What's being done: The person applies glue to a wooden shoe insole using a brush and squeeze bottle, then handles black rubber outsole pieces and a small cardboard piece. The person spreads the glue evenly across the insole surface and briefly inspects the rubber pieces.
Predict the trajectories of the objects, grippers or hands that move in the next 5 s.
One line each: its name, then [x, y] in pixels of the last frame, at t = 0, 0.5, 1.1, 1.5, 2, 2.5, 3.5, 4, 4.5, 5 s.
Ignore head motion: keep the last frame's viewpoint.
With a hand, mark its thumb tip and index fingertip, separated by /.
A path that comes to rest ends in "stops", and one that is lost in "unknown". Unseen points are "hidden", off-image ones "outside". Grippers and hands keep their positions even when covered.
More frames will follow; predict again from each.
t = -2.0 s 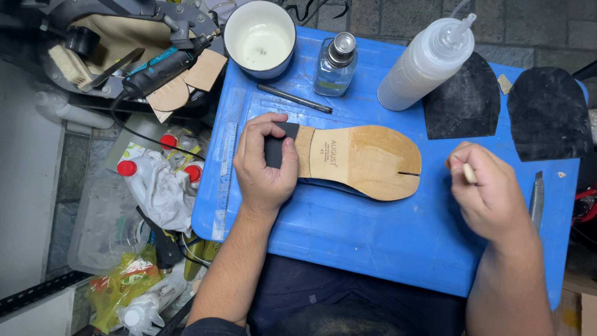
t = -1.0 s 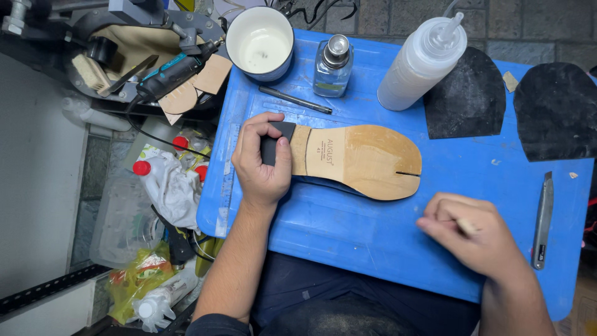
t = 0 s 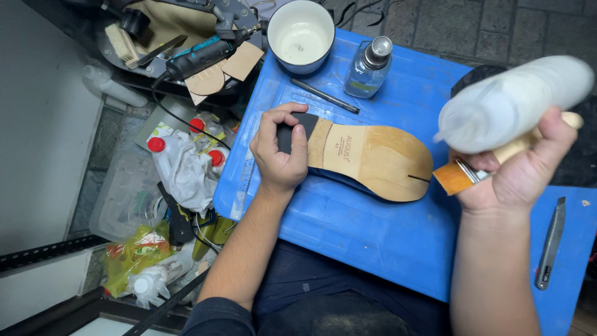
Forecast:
shoe with tan sole and black heel: [354, 154] [358, 157] [360, 154] [360, 155] [360, 155] [364, 154] [368, 155] [369, 156] [364, 156] [361, 154]
wooden-handled glue brush: [499, 155] [509, 176] [506, 185] [502, 186] [497, 184] [512, 195] [550, 220] [534, 222] [491, 162] [447, 101]
translucent glue squeeze bottle: [515, 103] [496, 133] [491, 143] [485, 143] [480, 142] [496, 152] [538, 182] [547, 182] [504, 111] [457, 54]
left hand: [299, 125]/[293, 120] [313, 133]/[301, 121] [311, 122]/[302, 119] [314, 121]/[305, 120] [315, 122]/[306, 121] [316, 121]/[307, 121] [317, 119]/[309, 120] [318, 121]/[310, 122] [314, 126]/[304, 122] [311, 128]/[293, 111]
right hand: [554, 116]/[504, 103] [482, 154]/[480, 142] [473, 162]/[473, 151] [465, 163]/[471, 148] [459, 159]/[469, 148] [475, 170]/[483, 159] [520, 192]/[523, 183] [560, 190]/[528, 182] [533, 115]/[491, 101] [480, 61]/[406, 84]

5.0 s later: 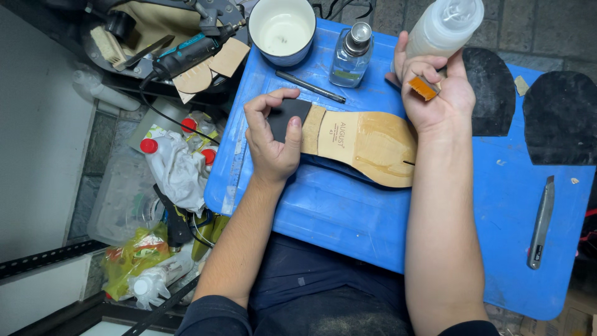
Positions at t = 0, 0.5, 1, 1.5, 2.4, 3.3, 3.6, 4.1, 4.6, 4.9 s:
wooden-handled glue brush: [433, 84] [465, 125] [416, 79] [446, 71] [421, 182] [418, 182] [418, 184] [414, 190] [434, 177] [424, 182]
translucent glue squeeze bottle: [438, 35] [407, 72] [387, 85] [408, 59] stops
left hand: [296, 117]/[277, 101] [300, 122]/[281, 97] [301, 122]/[288, 99] [300, 117]/[283, 102] [312, 121]/[281, 105] stops
right hand: [462, 42]/[392, 70] [468, 101]/[443, 85] [407, 110]/[391, 60] [400, 92]/[419, 39] [403, 183]/[399, 166] [397, 180]/[396, 169] [397, 182]/[395, 171] [395, 189]/[392, 176] [402, 165]/[407, 158] [394, 172]/[401, 163]

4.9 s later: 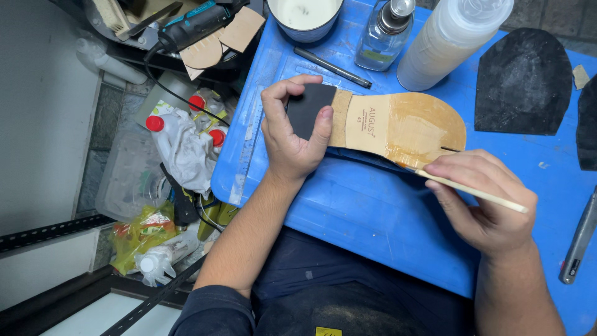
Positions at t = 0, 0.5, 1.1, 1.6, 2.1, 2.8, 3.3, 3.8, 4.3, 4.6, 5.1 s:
wooden-handled glue brush: [459, 187] [433, 188] [488, 189] [492, 202] [492, 199] [506, 194] [506, 196] [538, 200] [521, 183] [529, 180] [558, 170]
right hand: [424, 172]/[434, 162] [415, 178]/[422, 168] [460, 175]/[474, 164] [450, 186]/[463, 174] [460, 187]/[471, 177] [477, 187]/[482, 181] [477, 191]/[483, 183] [500, 192]/[506, 182] [497, 182]/[503, 172] [502, 178]/[507, 173] [523, 172]/[526, 162]

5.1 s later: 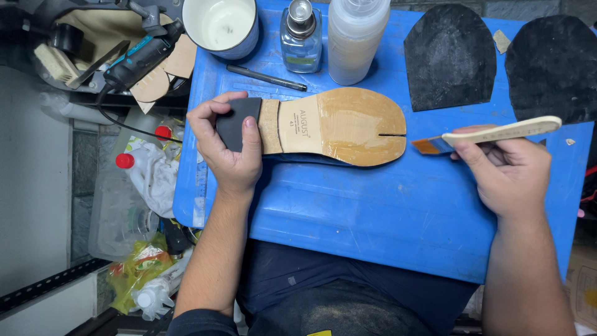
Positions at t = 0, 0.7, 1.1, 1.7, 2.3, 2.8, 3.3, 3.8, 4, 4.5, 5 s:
shoe with tan sole and black heel: [311, 126] [313, 127] [311, 127] [309, 129] [309, 129] [309, 130] [299, 136] [281, 147] [279, 150] [277, 149] [271, 149]
wooden-handled glue brush: [485, 135] [481, 141] [451, 153] [445, 137] [449, 89] [395, 110] [444, 77] [379, 104] [369, 90] [359, 84] [398, 128]
translucent glue squeeze bottle: [356, 37] [356, 37] [356, 37] [356, 37] [356, 37] [356, 37] [356, 37] [356, 37] [356, 37] [353, 26] [391, 70]
left hand: [249, 117]/[223, 107] [250, 115]/[226, 107] [250, 118]/[226, 108] [249, 119]/[223, 108] [250, 119]/[224, 108] [249, 120]/[223, 107] [232, 122]/[213, 111] [188, 132]/[200, 113] [186, 132]/[199, 115] [188, 134]/[200, 116] [181, 140]/[196, 116]
right hand: [456, 144]/[456, 134] [452, 138]/[458, 144] [428, 149]/[441, 142] [414, 146]/[422, 133] [421, 103]/[434, 86] [386, 120]/[388, 101] [431, 77]/[442, 71] [400, 35]/[340, 54] [394, 27]/[317, 49] [391, 22]/[332, 23] [384, 102]/[356, 88]

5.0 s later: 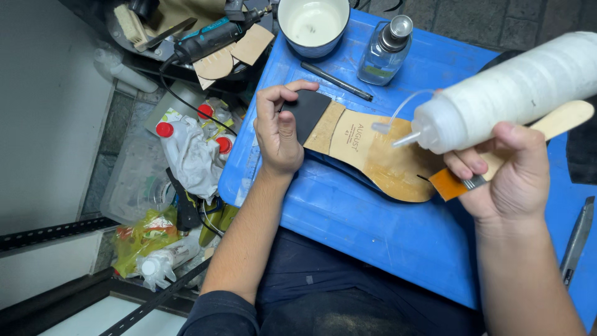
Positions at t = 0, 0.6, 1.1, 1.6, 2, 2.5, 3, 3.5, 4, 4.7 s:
wooden-handled glue brush: [508, 151] [501, 170] [496, 173] [499, 168] [499, 170] [494, 172] [505, 169] [502, 170] [508, 159] [467, 105]
translucent glue squeeze bottle: [513, 96] [493, 119] [491, 121] [496, 118] [495, 119] [490, 121] [500, 117] [499, 119] [514, 105] [472, 52]
right hand: [505, 123]/[469, 105] [458, 154]/[460, 144] [450, 155]/[457, 145] [457, 144]/[467, 132] [456, 143]/[468, 130] [451, 150]/[461, 136] [468, 145]/[475, 131] [460, 144]/[469, 130] [520, 117]/[493, 119] [501, 56]/[423, 78]

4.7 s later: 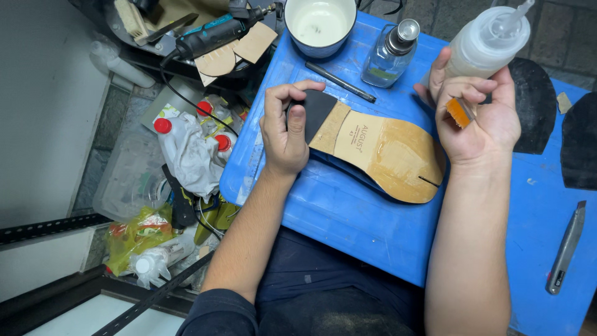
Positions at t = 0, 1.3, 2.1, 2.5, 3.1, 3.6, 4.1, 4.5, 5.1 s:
wooden-handled glue brush: [468, 106] [456, 139] [458, 132] [449, 142] [451, 141] [443, 146] [449, 174] [442, 178] [453, 172]
right hand: [503, 59]/[425, 80] [433, 141]/[435, 134] [433, 132]/[439, 127] [425, 141]/[430, 138] [425, 144]/[429, 141] [420, 146]/[425, 143] [418, 164]/[438, 163] [412, 165]/[431, 163] [420, 160]/[441, 159]

